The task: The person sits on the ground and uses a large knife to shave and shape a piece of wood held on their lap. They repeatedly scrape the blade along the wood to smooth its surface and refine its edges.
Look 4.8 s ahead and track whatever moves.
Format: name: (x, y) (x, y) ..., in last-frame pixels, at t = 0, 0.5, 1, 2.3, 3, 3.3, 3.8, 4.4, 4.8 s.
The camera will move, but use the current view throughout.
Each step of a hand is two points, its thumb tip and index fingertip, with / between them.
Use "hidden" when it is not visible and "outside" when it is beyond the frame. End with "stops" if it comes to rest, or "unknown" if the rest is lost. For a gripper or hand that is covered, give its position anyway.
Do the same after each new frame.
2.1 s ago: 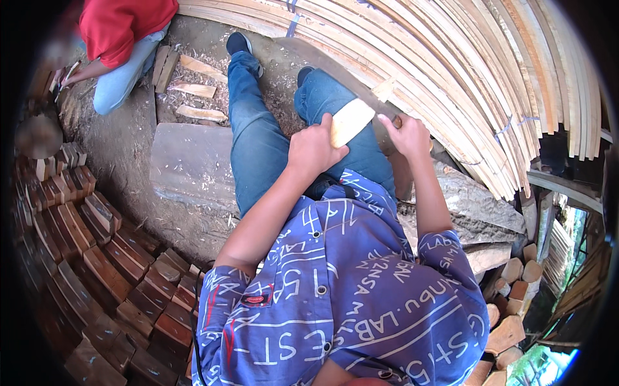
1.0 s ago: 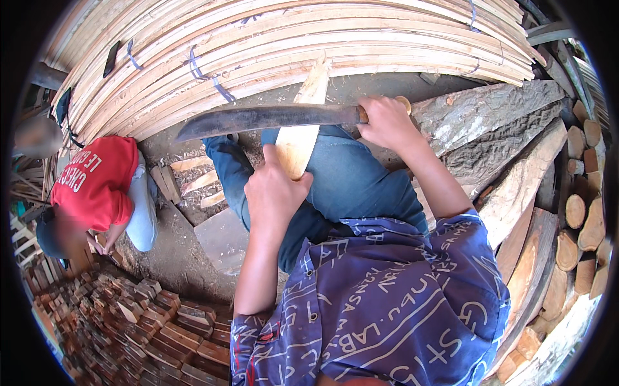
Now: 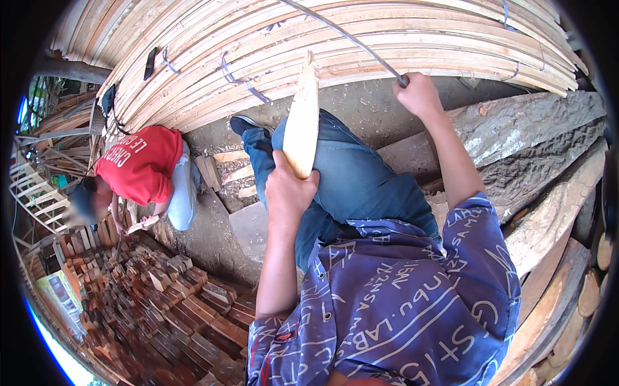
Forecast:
large machete with wooden handle: (348, 37) (300, 67) (292, 126) (279, 106) (354, 72) (348, 74) (360, 65) (286, 148) (297, 122)
pale tapered piece of wood: (303, 121) (300, 128) (304, 126) (265, 169) (289, 171) (304, 164) (310, 160) (304, 158) (305, 165)
left hand: (308, 170)/(284, 161) (307, 174)/(282, 165) (310, 175)/(286, 166) (298, 167)/(298, 144) (337, 154)/(353, 151) (341, 210)/(326, 184) (302, 184)/(285, 165) (325, 202)/(310, 179) (324, 191)/(310, 180)
right hand: (395, 83)/(401, 87) (361, 79)/(365, 79) (364, 131)/(367, 128) (338, 139)/(366, 139) (352, 151)/(372, 143) (358, 138)/(375, 131) (354, 115)/(374, 118) (355, 155)/(362, 142) (373, 125)/(377, 115)

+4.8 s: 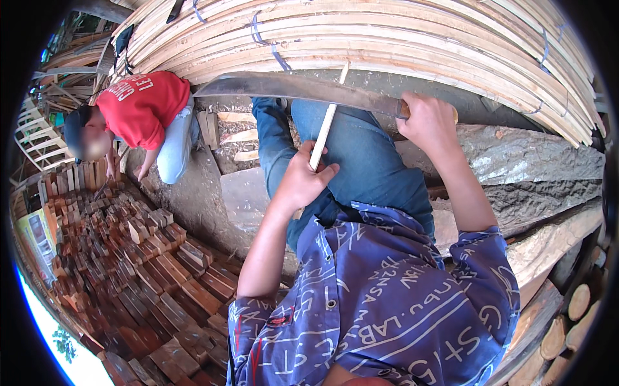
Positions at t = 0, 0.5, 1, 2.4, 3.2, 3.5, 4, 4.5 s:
large machete with wooden handle: (324, 92) (318, 132) (409, 53) (312, 122) (315, 98) (297, 131) (313, 124) (315, 71)
pale tapered piece of wood: (321, 137) (334, 132) (344, 130) (329, 131) (325, 128) stops
left hand: (335, 168)/(322, 154) (339, 166)/(319, 139) (335, 166)/(320, 150) (326, 164)/(322, 133) (330, 166)/(328, 151) (333, 166)/(330, 152) stops
right hand: (400, 116)/(406, 107) (387, 128)/(385, 116) (427, 103)/(444, 118) (363, 132)/(394, 116) (375, 121)/(400, 108) (362, 120)/(369, 107) (382, 111)/(383, 100) (392, 101)/(396, 88)

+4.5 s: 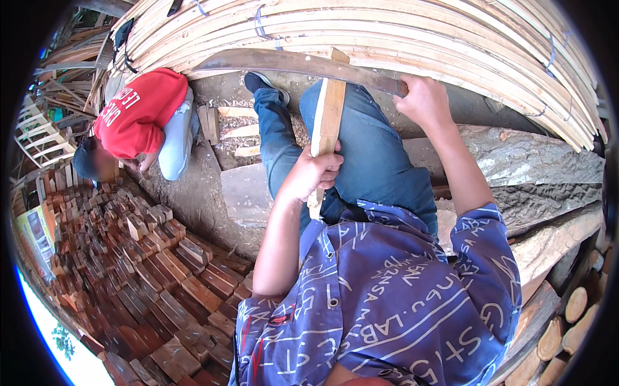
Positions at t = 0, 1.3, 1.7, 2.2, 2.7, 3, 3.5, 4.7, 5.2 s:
large machete with wooden handle: (319, 67) (308, 75) (417, 28) (315, 92) (444, 58) (332, 75) (312, 84) (324, 117) (332, 84)
pale tapered piece of wood: (326, 125) (343, 116) (344, 120) (353, 119) (355, 115) (355, 118) (353, 114) (341, 110) (337, 119)
left hand: (342, 161)/(339, 148) (352, 150)/(349, 139) (353, 158)/(346, 146) (362, 151)/(350, 145) (362, 151)/(351, 145) (362, 151)/(350, 145) (354, 148)/(351, 137) (327, 151)/(310, 133) (326, 150)/(312, 131)
right hand: (398, 99)/(402, 86) (391, 104)/(396, 97) (437, 59)/(441, 62) (388, 122)/(391, 118) (444, 107)/(448, 114) (404, 122)/(411, 121) (393, 100)/(392, 88) (390, 127)/(392, 118) (405, 99)/(408, 95)

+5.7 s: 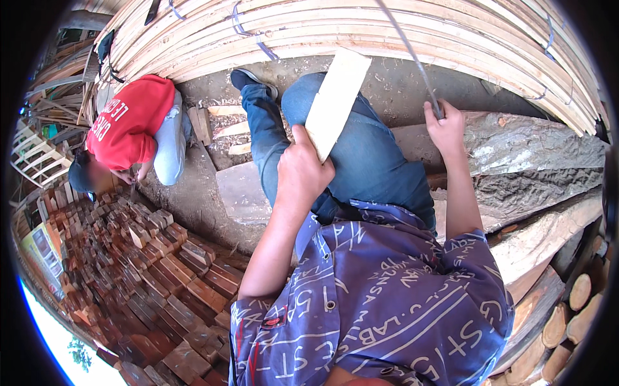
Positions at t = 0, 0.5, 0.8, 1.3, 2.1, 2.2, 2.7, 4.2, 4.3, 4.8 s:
large machete with wooden handle: (411, 50) (304, 102) (404, 27) (301, 114) (460, 49) (431, 53) (303, 71) (311, 78) (314, 76) (325, 69)
pale tapered piece of wood: (329, 116) (325, 116) (325, 112) (325, 110) (328, 104) (328, 102) (320, 104) (328, 107) stops
left hand: (317, 155)/(303, 138) (317, 157)/(299, 139) (314, 154)/(297, 136) (316, 155)/(293, 124) (317, 145)/(304, 130) stops
right hand: (426, 106)/(433, 111) (384, 99)/(381, 88) (433, 75)/(439, 75) (378, 118)/(379, 109) (463, 103)/(468, 113) (444, 107)/(450, 116) (381, 78)/(380, 70) (394, 81)/(392, 73) (397, 81)/(395, 72) (404, 85)/(403, 77)

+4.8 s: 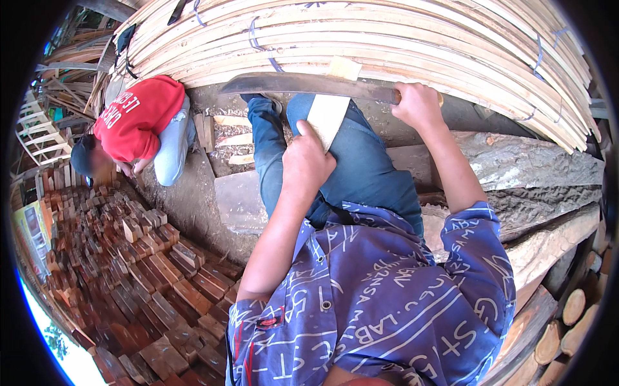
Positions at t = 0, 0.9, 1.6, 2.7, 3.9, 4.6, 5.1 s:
large machete with wooden handle: (329, 86) (319, 70) (335, 54) (481, 59) (429, 20) (317, 72) (312, 105)
pale tapered piece of wood: (328, 114) (326, 118) (328, 118) (330, 115) (319, 124) (331, 124) (328, 118)
left hand: (320, 152)/(305, 134) (317, 153)/(303, 136) (317, 153)/(305, 136) (318, 153)/(307, 138) (318, 166)/(315, 152) (325, 155)/(312, 144) (322, 156)/(311, 143)
right hand: (397, 103)/(397, 96) (384, 114)/(392, 114) (393, 116)/(399, 119) (473, 122)/(477, 131) (448, 63)/(453, 65) (396, 93)/(396, 85) (386, 104)/(386, 95)

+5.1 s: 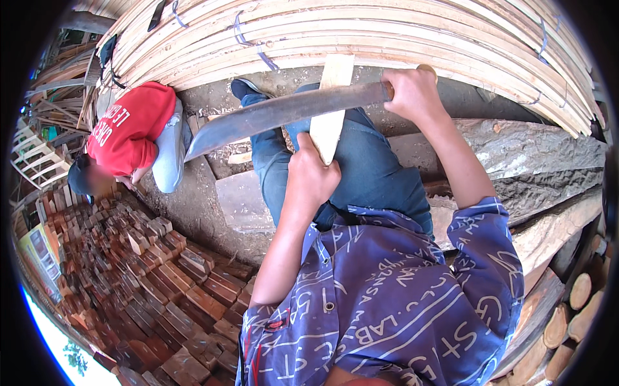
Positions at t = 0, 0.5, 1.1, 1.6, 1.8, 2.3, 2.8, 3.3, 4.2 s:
large machete with wooden handle: (309, 103) (303, 91) (387, 58) (284, 80) (373, 14) (263, 121) (386, 12) (279, 99) (336, 35)
pale tapered piece of wood: (328, 118) (327, 115) (319, 117) (305, 122) (306, 126) (301, 131) (296, 135) (300, 132) (342, 119)
left hand: (325, 159)/(312, 146) (322, 155)/(311, 144) (316, 160)/(310, 146) (314, 164)/(313, 145) (316, 170)/(313, 151) (310, 170)/(311, 152) (306, 176)/(310, 158) (310, 176)/(316, 157) (347, 162)/(359, 140)
right hand: (389, 97)/(388, 88) (386, 102)/(386, 95) (408, 114)/(419, 123) (365, 83)/(366, 76) (402, 63)/(409, 69) (337, 104)/(335, 94) (413, 40)/(416, 36) (360, 108)/(365, 103) (406, 98)/(409, 98)

